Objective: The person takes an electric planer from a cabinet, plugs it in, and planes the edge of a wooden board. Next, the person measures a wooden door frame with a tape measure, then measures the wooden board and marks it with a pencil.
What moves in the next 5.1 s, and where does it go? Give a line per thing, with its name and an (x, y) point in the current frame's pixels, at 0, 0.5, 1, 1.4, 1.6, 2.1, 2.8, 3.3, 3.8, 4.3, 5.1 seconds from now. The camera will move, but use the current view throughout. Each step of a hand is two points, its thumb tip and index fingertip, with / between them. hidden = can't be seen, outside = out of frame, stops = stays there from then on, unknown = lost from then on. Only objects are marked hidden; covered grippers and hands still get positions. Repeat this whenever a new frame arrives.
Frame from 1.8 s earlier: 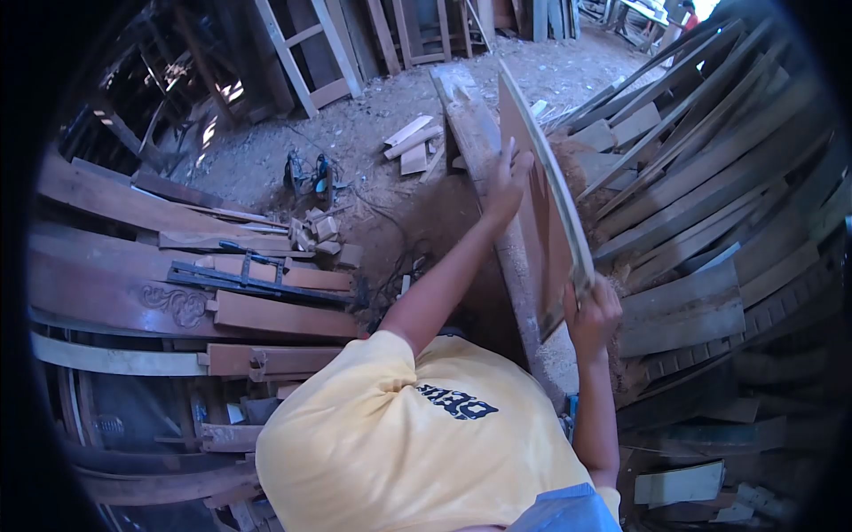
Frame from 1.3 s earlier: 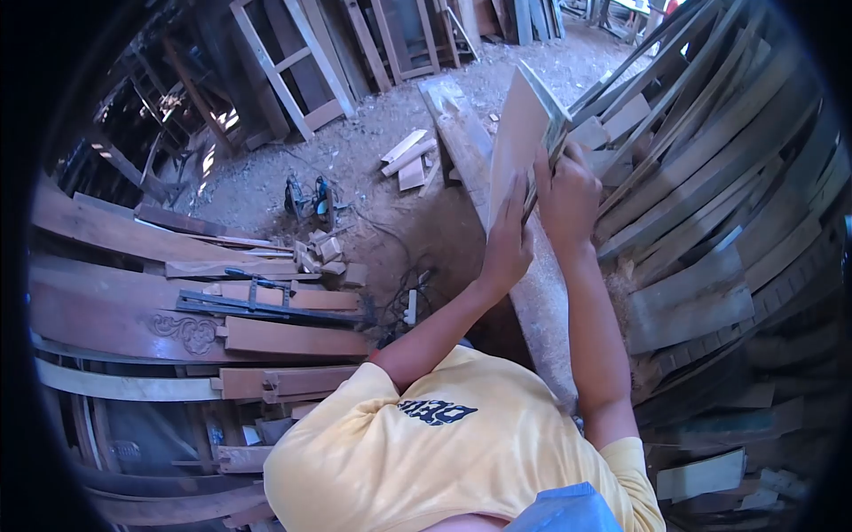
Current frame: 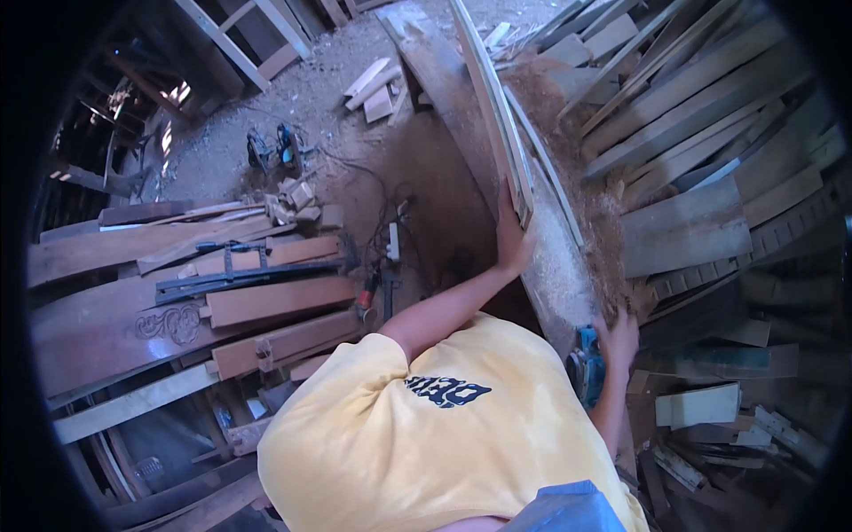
reddish-brown wooden board with pale edges: (495, 113) (496, 107) (510, 123) (514, 122) (514, 117) (513, 114) (515, 104) (520, 113) (525, 129) (520, 122) (516, 104)
blue Makita electric planer: (587, 366) (584, 361) (591, 168) (524, 105) (507, 83) (430, 3) outside outside (586, 108) (550, 96) outside
left hand: (535, 214)/(502, 179) (537, 222)/(505, 171) (544, 225)/(517, 172) (550, 231)/(524, 175) (549, 227)/(527, 173) (547, 234)/(528, 177) (549, 236)/(535, 185) (541, 240)/(536, 193) (552, 229)/(528, 167) (556, 224)/(530, 165) (549, 227)/(530, 169)
right hand: (593, 321)/(615, 308) (595, 367)/(602, 366) (659, 270)/(667, 270) (610, 188)/(619, 157) (609, 172)/(611, 143) (542, 45)/(541, 37) outside outside (639, 128)/(653, 107) (620, 163)/(625, 133) (533, 18)/(538, 20)

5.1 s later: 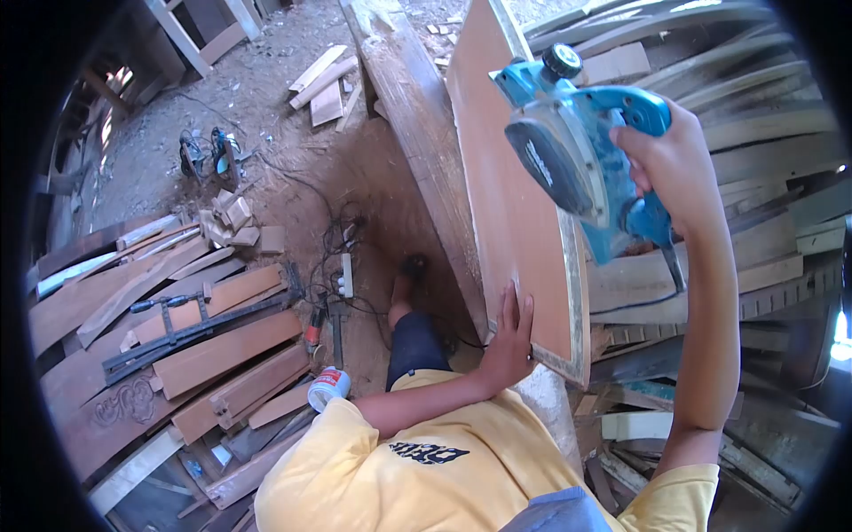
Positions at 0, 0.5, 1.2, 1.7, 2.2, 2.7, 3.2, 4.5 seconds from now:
reddish-brown wooden board with pale edges: (516, 186) (515, 180) (496, 157) (478, 219) (460, 250) (491, 275) (558, 322) (555, 310)
blue Makita electric planer: (586, 153) (525, 13) (533, 11) (621, 396) (609, 431) (599, 418) (597, 429) (594, 431)
left hand: (534, 349)/(526, 293) (528, 352)/(525, 300) (516, 352)/(511, 297) (502, 385)/(497, 368) (454, 396)/(450, 381) (508, 402)/(485, 372) (567, 355)/(579, 320) (562, 350)/(556, 298)
right hand: (619, 132)/(621, 133) outside outside/(556, 4) (635, 396)/(638, 394) (620, 429)/(621, 427) (609, 419)/(611, 419) (608, 430)/(610, 429) (604, 431)/(605, 432)

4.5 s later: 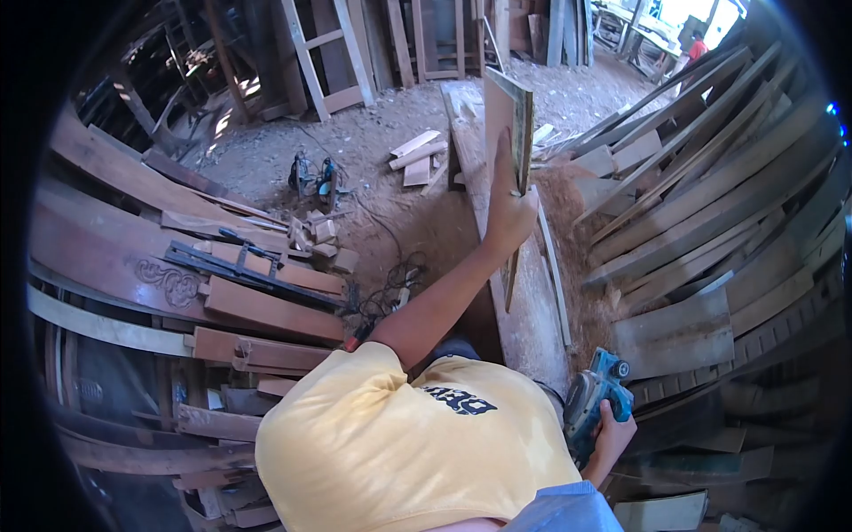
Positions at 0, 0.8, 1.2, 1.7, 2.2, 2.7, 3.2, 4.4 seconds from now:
reddish-brown wooden board with pale edges: (509, 144) (532, 241) (528, 238) (524, 236) (519, 238) (524, 238) (530, 227) (543, 219)
blue Makita electric planer: (595, 403) (611, 369) (596, 329) (586, 296) (558, 218) (540, 168) (534, 130) (533, 77)
left hand: (526, 192)/(506, 134) (549, 335)/(539, 287) unknown
right hand: (605, 402)/(607, 406) (638, 392)/(663, 375) (620, 352)/(628, 319) (614, 314)/(617, 284) (582, 210)/(585, 197) (561, 153)/(567, 155) (544, 112)/(549, 113) (518, 46)/(517, 46)

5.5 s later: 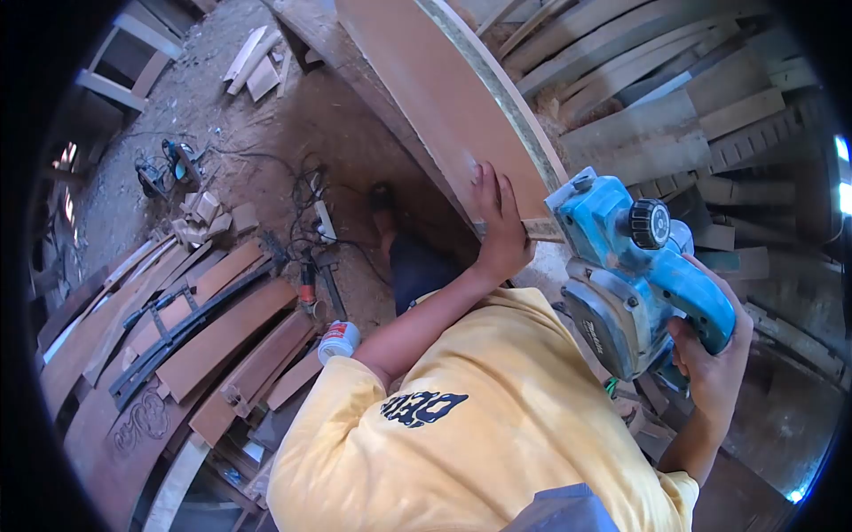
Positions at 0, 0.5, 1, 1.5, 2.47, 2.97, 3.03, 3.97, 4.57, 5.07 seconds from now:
reddish-brown wooden board with pale edges: (459, 106) (443, 110) (429, 95) (433, 81) (439, 68) (426, 55) (424, 53) (371, 6) outside outside
blue Makita electric planer: (636, 279) (617, 226) (537, 86) outside outside outside outside (615, 175) (611, 265) (612, 254)
left hand: (532, 223)/(498, 174) (529, 221)/(501, 177) (527, 228)/(505, 182) (527, 222)/(516, 191) (533, 227)/(524, 206) unknown
right hand: (681, 330)/(690, 267) (672, 269)/(670, 203) (593, 75)/(582, 43) outside outside unknown

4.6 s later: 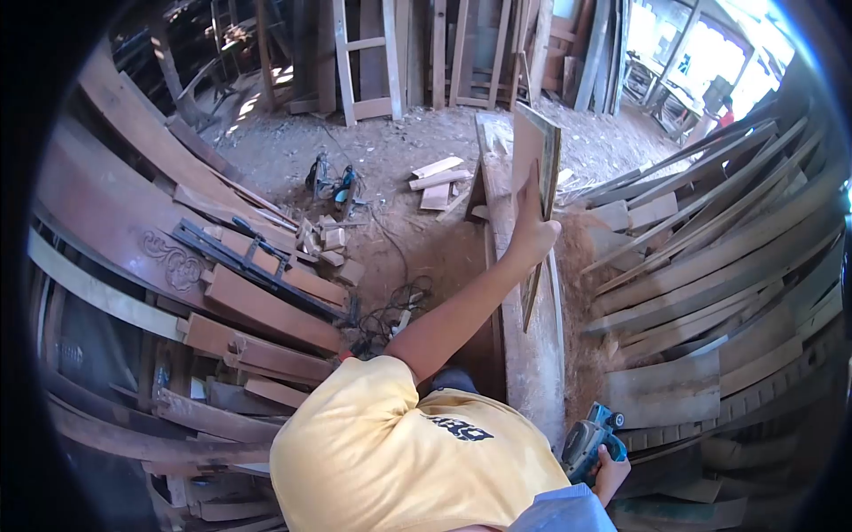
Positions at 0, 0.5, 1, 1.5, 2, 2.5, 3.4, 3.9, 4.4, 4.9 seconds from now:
reddish-brown wooden board with pale edges: (535, 180) (538, 178) (544, 179) (554, 186) (561, 231) (551, 257) (552, 267) (546, 262) stops
blue Makita electric planer: (592, 443) (596, 433) (592, 432) (586, 443) (590, 450) (591, 452) (611, 355) (602, 312) (589, 242) (571, 188)
left hand: (550, 229)/(531, 163) (551, 231)/(534, 164) (556, 236)/(541, 167) (562, 241)/(551, 175) (556, 320)/(556, 270) (545, 367)/(541, 315) (558, 370)/(554, 316) (555, 372)/(554, 318) (549, 373)/(549, 320) (553, 377)/(550, 324)
right hand: (601, 447)/(604, 447) (606, 432)/(607, 436) (600, 434)/(602, 435) (597, 441)/(599, 445) (600, 448)/(601, 452) (600, 453)/(602, 456) (630, 375)/(641, 347) (625, 324)/(631, 301) (606, 237)/(610, 228) (584, 171)/(591, 173)

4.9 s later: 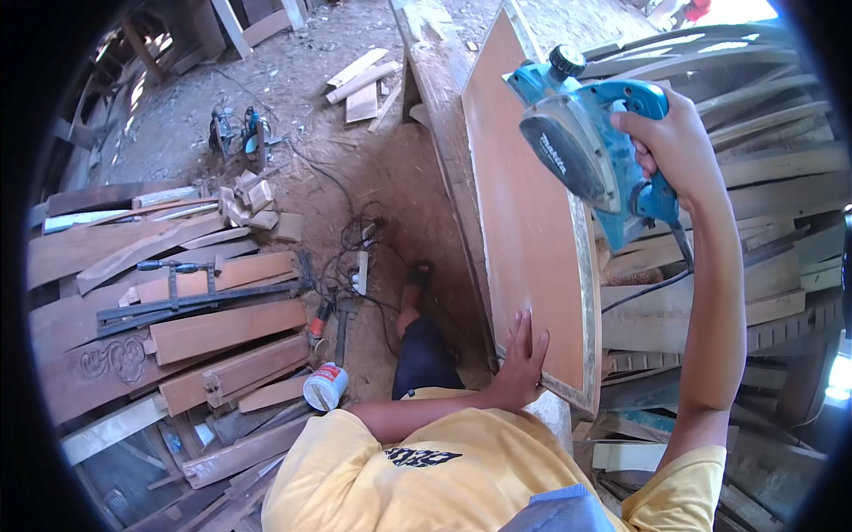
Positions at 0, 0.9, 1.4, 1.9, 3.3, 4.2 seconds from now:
reddish-brown wooden board with pale edges: (528, 213) (532, 196) (519, 195) (545, 216) (583, 197) (518, 230)
blue Makita electric planer: (588, 146) (525, 4) (558, 40) (614, 453) (589, 468) (563, 443)
left hand: (553, 378)/(546, 328) (546, 362)/(545, 339) (535, 350)/(513, 323) (546, 364)/(526, 303) (579, 291)/(555, 176) (523, 365)/(507, 318)
right hand: (618, 118)/(628, 121) outside (576, 21)/(597, 42) (625, 445)/(629, 444) (595, 464)/(597, 465) (562, 442)/(569, 439)

